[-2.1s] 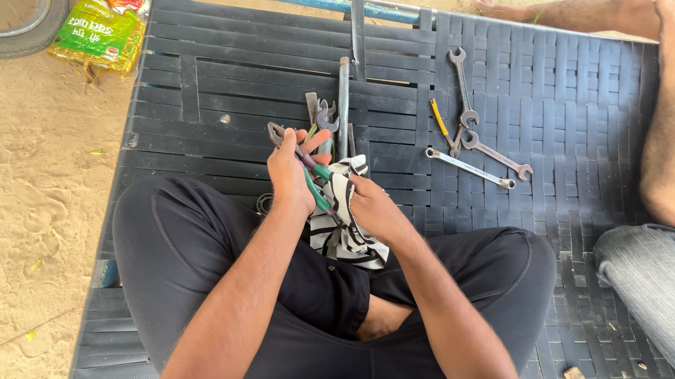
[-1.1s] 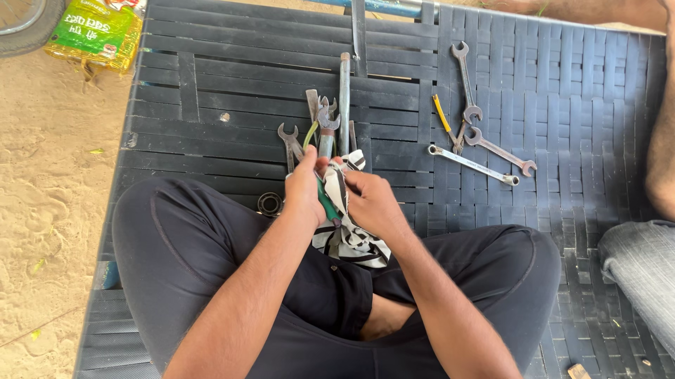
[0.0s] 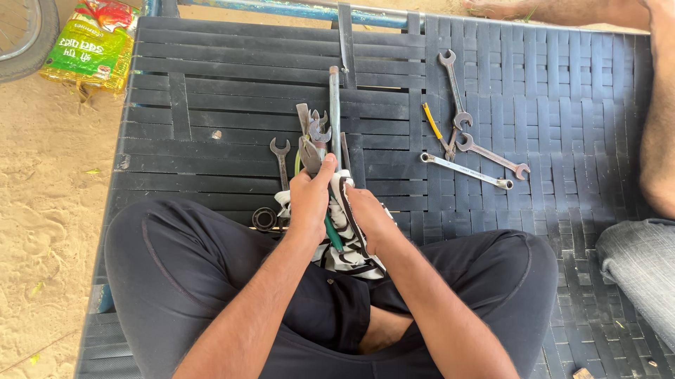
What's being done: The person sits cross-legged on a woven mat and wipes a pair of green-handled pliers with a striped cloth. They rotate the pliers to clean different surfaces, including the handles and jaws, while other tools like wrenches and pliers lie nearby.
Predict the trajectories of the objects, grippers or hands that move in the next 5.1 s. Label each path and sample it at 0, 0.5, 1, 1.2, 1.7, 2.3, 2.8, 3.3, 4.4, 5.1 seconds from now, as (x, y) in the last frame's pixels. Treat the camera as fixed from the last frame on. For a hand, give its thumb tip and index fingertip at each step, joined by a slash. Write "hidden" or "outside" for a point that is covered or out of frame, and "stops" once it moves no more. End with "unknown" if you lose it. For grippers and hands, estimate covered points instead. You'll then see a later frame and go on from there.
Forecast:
green-handled pliers: (322, 189) (304, 185) (314, 192) (320, 196) (322, 187) (314, 188) (337, 197) (334, 200) (354, 189) (348, 187)
black-and-white striped cloth: (346, 227) (343, 233) (347, 234) (348, 233) (348, 233) (344, 227) (351, 236) (351, 237) (360, 227) (357, 223)
left hand: (330, 156)/(338, 167) (289, 147)/(301, 156) (313, 165)/(317, 178) (321, 168)/(323, 180) (319, 164)/(326, 167) (310, 157)/(327, 154) (345, 169)/(355, 174) (338, 164)/(351, 181) (374, 191)/(357, 189) (340, 181)/(345, 175)
right hand: (344, 186)/(329, 201) (330, 196)/(318, 212) (332, 192)/(332, 219) (332, 190)/(327, 212) (338, 190)/(330, 191) (335, 202)/(332, 174) (349, 189)/(355, 178) (348, 192)/(353, 191) (367, 169)/(358, 183) (369, 174)/(356, 173)

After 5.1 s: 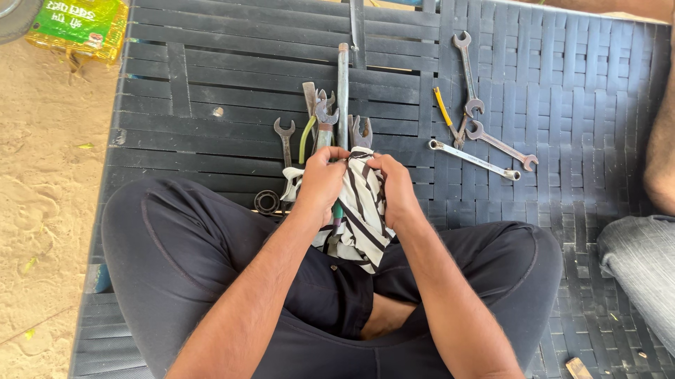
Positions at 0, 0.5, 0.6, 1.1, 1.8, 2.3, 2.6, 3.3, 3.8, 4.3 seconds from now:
green-handled pliers: (352, 171) (355, 171) (354, 171) (356, 174) (357, 175) (356, 175) (355, 179) stops
left hand: (344, 164)/(350, 158) (355, 165)/(345, 162) (357, 167)/(344, 169) (362, 163)/(345, 165) (360, 164)/(346, 168) (355, 165)/(346, 163) (356, 161)/(343, 168) (354, 175)/(348, 172) (351, 173)/(341, 178) (356, 170)/(346, 175)
right hand: (374, 158)/(361, 157) (362, 162)/(357, 170) (363, 167)/(359, 173) (366, 163)/(358, 165) (368, 173)/(371, 168) (360, 159)/(372, 169) (362, 170)/(367, 172) (361, 168)/(372, 173) (362, 179)/(369, 179) (364, 167)/(372, 177)

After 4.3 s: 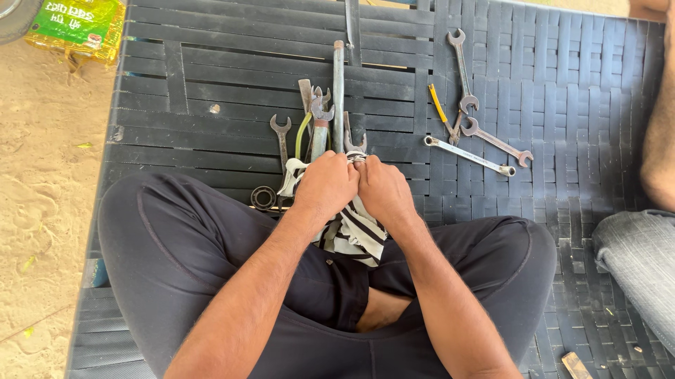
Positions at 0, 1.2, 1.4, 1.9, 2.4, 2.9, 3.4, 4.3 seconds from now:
green-handled pliers: (352, 179) (353, 179) (353, 178) (351, 183) (353, 181) (354, 182) (349, 165) (335, 165)
black-and-white striped cloth: (356, 216) (359, 218) (360, 218) (357, 220) (359, 220) (359, 219) (357, 200) (352, 203)
left hand: (352, 166)/(342, 172) (351, 174)/(344, 172) (354, 169)/(342, 171) (348, 172)/(339, 178) (349, 173)/(339, 173) (354, 169)/(343, 174) (340, 131)/(343, 164) (336, 133)/(352, 145)
right hand: (360, 163)/(368, 173) (356, 169)/(370, 171) (356, 171)/(371, 170) (358, 170)/(365, 177) (355, 170)/(370, 173) (359, 170)/(369, 175) (373, 148)/(360, 145) (358, 157)/(358, 145)

